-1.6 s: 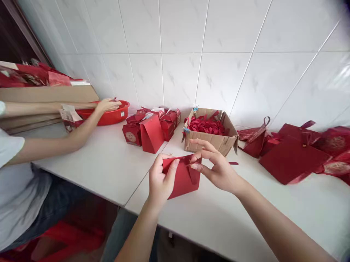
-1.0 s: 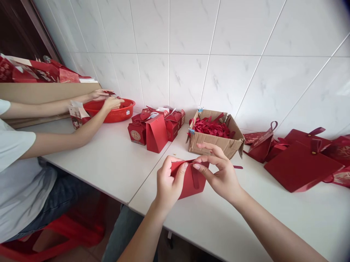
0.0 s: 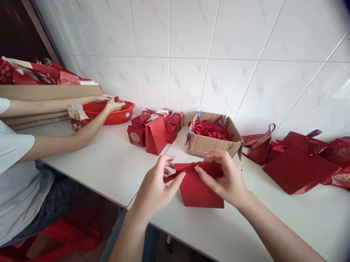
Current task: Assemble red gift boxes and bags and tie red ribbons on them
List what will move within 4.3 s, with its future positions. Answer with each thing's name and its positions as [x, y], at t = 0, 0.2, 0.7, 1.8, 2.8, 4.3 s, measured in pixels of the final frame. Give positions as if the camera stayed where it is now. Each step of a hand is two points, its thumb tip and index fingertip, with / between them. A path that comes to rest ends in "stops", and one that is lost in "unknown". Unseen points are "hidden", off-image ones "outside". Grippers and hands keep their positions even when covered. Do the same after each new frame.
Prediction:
plain red gift box with window: [200, 186] [202, 181] [189, 205] [202, 201] [194, 190] [197, 187]
red ribbon strap with flower end: [182, 171] [177, 168] [166, 183] [180, 199] [182, 212] [185, 212]
left hand: [180, 175]/[176, 166] [173, 172]/[170, 181] [148, 174]/[130, 170] [188, 185]/[201, 184] [195, 206]/[196, 205] [191, 199]/[197, 205]
right hand: [199, 169]/[206, 157] [202, 165]/[210, 153] [192, 197]/[198, 178] [201, 199]/[203, 192] [207, 206]/[214, 221] [199, 202]/[197, 196]

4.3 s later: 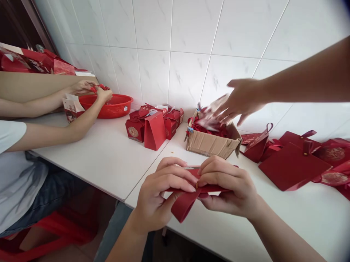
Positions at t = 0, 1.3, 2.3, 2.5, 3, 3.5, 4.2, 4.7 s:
plain red gift box with window: [197, 180] [185, 195] [192, 187] [192, 191] [191, 192] [188, 175] [185, 167] [186, 159]
red ribbon strap with flower end: [184, 204] [175, 182] [177, 162] [177, 165] [177, 173] [176, 187] [186, 191] [189, 188]
left hand: [191, 192]/[197, 197] [180, 179]/[178, 177] [184, 167]/[180, 161] [185, 167]/[181, 166] [186, 173]/[182, 175] [183, 178]/[178, 185] [183, 178]/[182, 189] [185, 176]/[185, 187]
right hand: [199, 195]/[197, 189] [187, 185]/[188, 183] [190, 174]/[185, 168] [191, 178]/[184, 173] [191, 185]/[189, 180] [190, 185]/[185, 174] [195, 197]/[189, 189] [199, 187]/[196, 188]

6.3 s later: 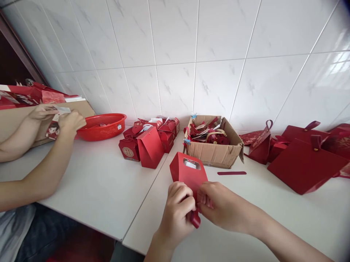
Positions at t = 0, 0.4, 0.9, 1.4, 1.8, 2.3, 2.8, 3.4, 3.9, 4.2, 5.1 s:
plain red gift box with window: [189, 176] [189, 176] [190, 176] [190, 180] [192, 177] [186, 179] [175, 204] [175, 203] [182, 198] [182, 197] [183, 201]
red ribbon strap with flower end: [195, 218] [193, 218] [194, 219] [204, 231] [222, 239] [223, 221] stops
white printed wedding card: hidden hidden hidden hidden hidden hidden hidden [199, 133] [222, 116] [207, 127] [184, 190]
left hand: [188, 202]/[190, 216] [187, 201]/[188, 215] [188, 201]/[193, 213] [184, 196]/[189, 208] [188, 196]/[193, 200] [177, 195]/[187, 198] [163, 191]/[162, 185] [168, 189]/[168, 186] [173, 186]/[172, 182] [174, 180]/[168, 178] [160, 181]/[160, 162]
right hand: [203, 205]/[207, 210] [203, 206]/[208, 209] [203, 207]/[201, 212] [228, 221]/[226, 222] [242, 215]/[236, 222] [233, 192]/[228, 194] [211, 133]/[209, 132] [205, 126]/[204, 126] [239, 117]/[238, 119] [229, 123]/[227, 128] [201, 177]/[188, 176]

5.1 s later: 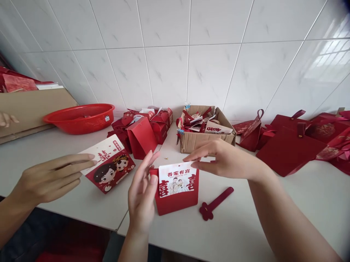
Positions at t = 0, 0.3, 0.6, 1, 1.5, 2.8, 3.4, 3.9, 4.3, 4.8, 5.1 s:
plain red gift box with window: [176, 191] [176, 190] [175, 189] [172, 190] [172, 188] [175, 186] [176, 184] [175, 186] [174, 188] [185, 191] [188, 190]
red ribbon strap with flower end: [215, 203] [215, 203] [215, 203] [215, 203] [215, 203] [215, 203] [225, 213] [229, 233] [200, 191] [197, 195] [200, 195]
white printed wedding card: [177, 180] [173, 182] [172, 180] [169, 180] [172, 178] [175, 178] [176, 176] [176, 177] [175, 178] [186, 185] [189, 185]
left hand: [152, 172]/[151, 152] [165, 171]/[164, 167] [165, 172]/[160, 163] [168, 173]/[155, 164] [170, 172]/[162, 166] [172, 172]/[163, 173] [172, 170]/[162, 170] [172, 171]/[163, 171] [173, 172]/[163, 172] [184, 191]/[179, 191] [189, 194]/[184, 192]
right hand: [194, 166]/[181, 165] [182, 169]/[178, 178] [178, 170]/[170, 170] [181, 169]/[169, 169] [181, 168]/[170, 168] [205, 171]/[199, 161] outside/[213, 239] outside [208, 193]/[197, 197] [202, 192]/[193, 197] [204, 193]/[196, 197]

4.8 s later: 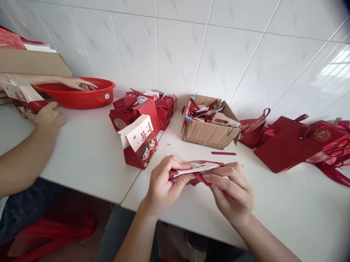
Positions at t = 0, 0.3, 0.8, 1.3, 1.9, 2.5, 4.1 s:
plain red gift box with window: [194, 172] [197, 172] [198, 172] [200, 172] [202, 172] [200, 183] [192, 192]
red ribbon strap with flower end: [201, 179] [204, 179] [207, 179] [209, 180] [208, 183] [202, 190] [174, 196]
white printed wedding card: [196, 167] [198, 167] [200, 167] [203, 167] [204, 168] [201, 178] [193, 194]
left hand: [192, 173]/[189, 172] [197, 176]/[194, 173] [198, 177]/[195, 175] [198, 178]/[197, 175] [194, 180]/[198, 176] [209, 195]/[200, 182] [158, 189]/[154, 178]
right hand: [211, 175]/[204, 178] [212, 176]/[207, 178] [208, 179]/[210, 183] [209, 179]/[213, 186] [213, 177]/[207, 181] [209, 182]/[213, 176] [210, 214]/[204, 210]

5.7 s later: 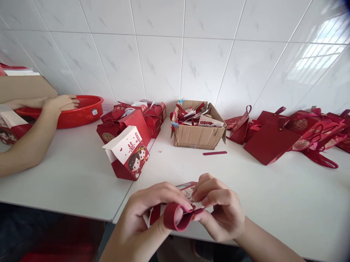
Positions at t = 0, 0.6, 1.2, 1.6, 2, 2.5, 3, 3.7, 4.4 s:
plain red gift box with window: [180, 202] [180, 201] [182, 201] [186, 200] [184, 202] [183, 201] [184, 202] [187, 198] [188, 199]
red ribbon strap with flower end: [176, 217] [176, 217] [179, 206] [177, 213] [179, 202] [181, 198] [181, 197] [182, 175] [182, 175]
left hand: [184, 215]/[193, 216] [183, 210]/[188, 208] [183, 201]/[188, 201] [183, 206]/[185, 206] [181, 199]/[187, 187] [182, 202]/[184, 175] [182, 201]/[181, 186] [183, 181]/[184, 175] [183, 181]/[184, 176]
right hand: [198, 217]/[202, 211] [196, 206]/[191, 196] [198, 199]/[193, 197] [201, 201]/[193, 204] [200, 199]/[193, 198] [201, 198]/[195, 197] [199, 199]/[196, 198] [189, 189]/[192, 180] [192, 186]/[194, 182]

